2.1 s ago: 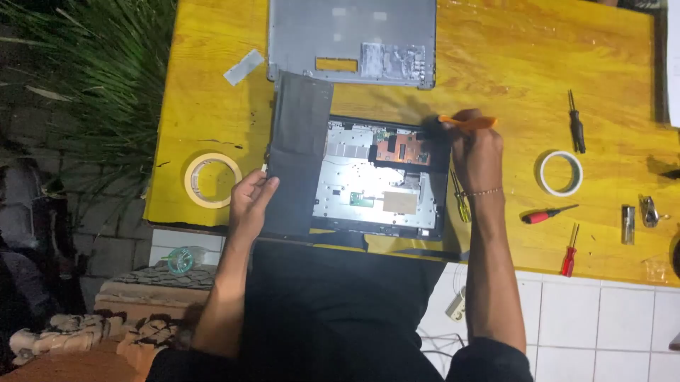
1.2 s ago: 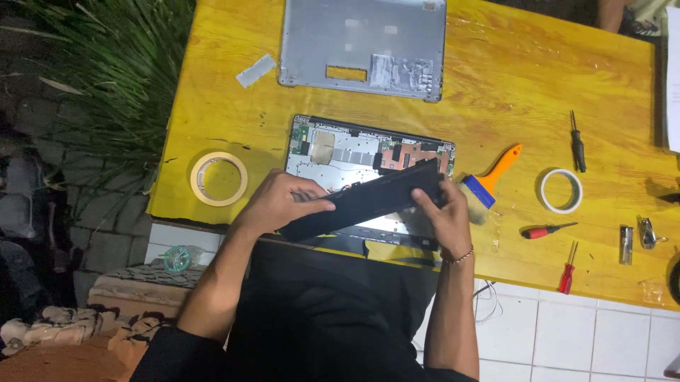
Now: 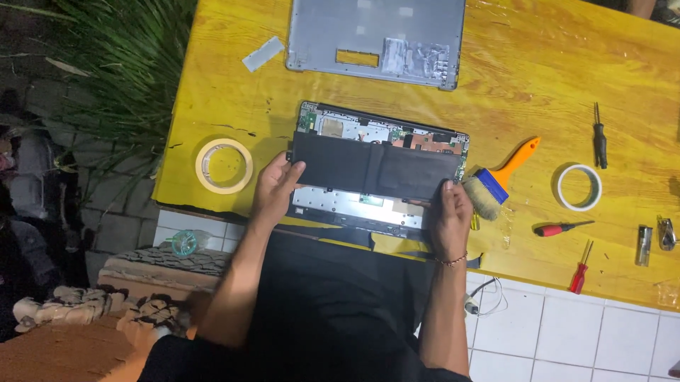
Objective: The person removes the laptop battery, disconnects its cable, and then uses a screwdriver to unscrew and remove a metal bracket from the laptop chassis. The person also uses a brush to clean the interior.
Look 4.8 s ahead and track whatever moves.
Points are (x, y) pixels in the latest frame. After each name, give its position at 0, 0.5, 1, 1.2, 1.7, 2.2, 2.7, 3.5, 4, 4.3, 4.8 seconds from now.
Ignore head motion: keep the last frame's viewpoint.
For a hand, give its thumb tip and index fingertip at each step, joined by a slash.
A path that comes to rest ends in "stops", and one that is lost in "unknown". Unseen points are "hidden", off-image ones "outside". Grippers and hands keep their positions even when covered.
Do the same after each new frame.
black laptop battery: (374, 168) (375, 168) (358, 179) (419, 177) (403, 174) (375, 173) (374, 172) (374, 172) (376, 167) (376, 166) (371, 164)
left hand: (303, 162)/(310, 155) (299, 165)/(308, 157) (305, 192)/(308, 169) (345, 196)/(322, 148) (316, 173)/(317, 168) (303, 156)/(305, 146) (296, 154)/(302, 144) (328, 184)/(303, 140) (322, 159)/(310, 135) (317, 154)/(308, 134) (317, 154)/(309, 134)
right hand: (449, 182)/(440, 196) (443, 183)/(446, 177) (385, 189)/(389, 156) (387, 201)/(383, 182) (402, 203)/(401, 204) (437, 186)/(431, 188) (441, 186)/(434, 188) (413, 189)/(431, 184) (443, 186)/(437, 185) (426, 190)/(460, 179) (340, 206)/(342, 179)

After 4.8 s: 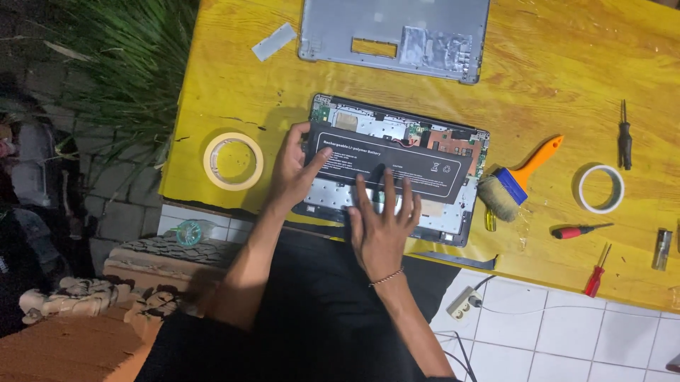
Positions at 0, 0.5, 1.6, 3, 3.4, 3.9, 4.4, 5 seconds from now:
orange-handled paintbrush: (518, 176) (518, 176) (518, 176) (518, 176) (518, 176) (518, 176) (525, 174) (351, 180)
left hand: (331, 152)/(322, 131) (325, 150)/(316, 130) (322, 149)/(315, 130) (319, 153)/(318, 130) (318, 149)/(313, 131) (300, 139)/(312, 146) (304, 140)/(318, 144) (303, 138)/(324, 140)
right hand: (354, 206)/(356, 178) (340, 210)/(349, 175) (338, 209)/(348, 175) (318, 187)/(332, 149) (434, 188)/(479, 169) (478, 182)/(467, 180) (507, 174)/(533, 177) (348, 186)/(351, 186)

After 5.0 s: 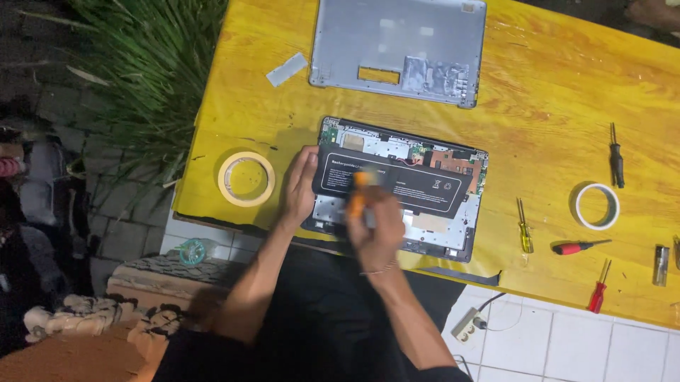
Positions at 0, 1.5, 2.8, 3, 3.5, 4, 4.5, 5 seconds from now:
orange-handled paintbrush: (361, 193) (555, 171) (444, 183) (500, 206) (472, 190) (482, 179) (474, 176) (503, 168)
left hand: (314, 156)/(334, 158) (335, 175)/(328, 169) (412, 187)/(411, 187) (413, 182)/(414, 184) (414, 175)/(410, 178) (412, 180)/(411, 180) (413, 177)/(414, 177) (414, 176)/(417, 174)
right hand: (356, 200)/(360, 200) (544, 164)/(538, 166) (429, 188)/(431, 186) (511, 199)/(479, 197) (439, 200)/(470, 182) (452, 189)/(479, 178) (444, 188)/(473, 175) (459, 184)/(494, 170)

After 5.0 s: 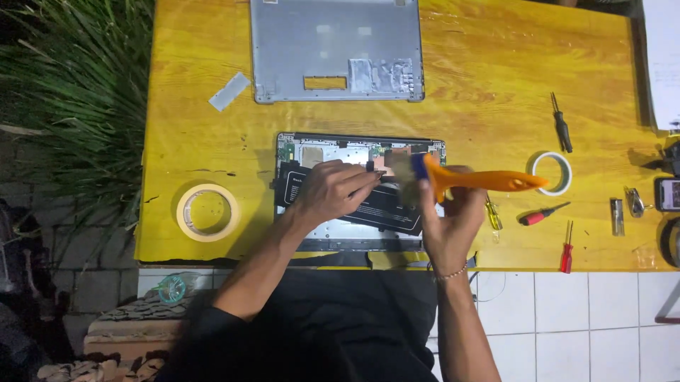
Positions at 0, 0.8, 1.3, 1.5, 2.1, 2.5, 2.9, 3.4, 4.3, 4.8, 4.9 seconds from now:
orange-handled paintbrush: (452, 177) (448, 178) (489, 190) (476, 184) stops
yellow-handled screwdriver: (493, 213) (493, 213) (493, 213) (494, 211) (496, 205) (458, 198) (399, 187) (396, 183) (420, 177) (413, 177) (412, 178)
left hand: (377, 182)/(380, 179) (375, 181)/(381, 183) (374, 185)/(383, 185) (375, 186)/(383, 184) (374, 180)/(371, 182) (375, 179)/(371, 179) (376, 178)/(372, 178) (378, 180)/(374, 180) (371, 172)/(371, 174) stops
right hand: (420, 185)/(450, 167) (433, 181)/(449, 165) (480, 198)/(493, 188) (480, 196)/(487, 188) (502, 208)/(512, 197) (466, 196)/(450, 181) (415, 183)/(417, 164) (382, 173)/(392, 169) (405, 175)/(397, 168) (398, 177)/(391, 171) (399, 177)/(392, 171)

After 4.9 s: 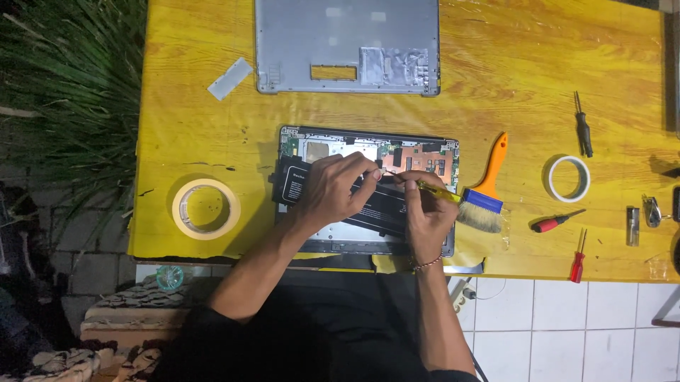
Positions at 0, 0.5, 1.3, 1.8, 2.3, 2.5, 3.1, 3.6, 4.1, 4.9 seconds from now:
black laptop battery: (358, 198) (358, 199) (358, 199) (357, 200) (358, 200) (357, 200) (360, 203) (361, 205) (365, 211) (365, 214)
yellow-handled screwdriver: (429, 188) (428, 188) (430, 188) (430, 188) (427, 196) (432, 206) (445, 207) (452, 206) stops
left hand: (379, 172)/(377, 176) (380, 171)/(376, 177) (380, 172)/(377, 176) (380, 172)/(376, 175) (380, 175)/(378, 178) (384, 181)/(378, 180) (386, 186)/(377, 183) (379, 193)/(374, 190) (371, 185)/(366, 189) (366, 183)/(363, 188)
right hand: (410, 180)/(403, 173) (408, 179)/(400, 175) (408, 180)/(401, 174) (411, 179)/(403, 173) (415, 180)/(408, 168) (424, 191)/(418, 183) (429, 198)/(425, 190) (434, 200)/(428, 193) stops

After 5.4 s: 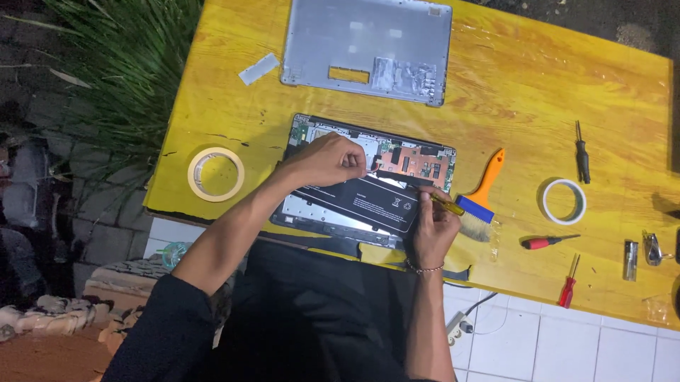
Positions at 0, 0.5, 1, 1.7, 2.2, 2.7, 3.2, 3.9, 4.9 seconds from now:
black laptop battery: (358, 193) (355, 201) (351, 197) (312, 181) (203, 96) (216, 91) (223, 67) (230, 70) (224, 77)
yellow-handled screwdriver: (443, 202) (444, 202) (452, 203) (459, 202) (456, 201) (452, 202) (451, 200) (452, 200) (462, 204)
left hand: (363, 172)/(358, 177) (362, 180)/(361, 171) (347, 241)/(369, 164) (316, 214)/(292, 156) (198, 114)/(242, 128) (212, 104)/(224, 86) (226, 63)/(206, 44) (254, 90)/(201, 47) (321, 232)/(293, 164)
right hand: (423, 193)/(419, 187) (422, 194)/(420, 188) (431, 193)/(426, 191) (445, 193)/(438, 188) (437, 191)/(428, 186) (430, 191)/(422, 188) (431, 191)/(422, 187) (432, 192)/(422, 188) (443, 201)/(435, 192)

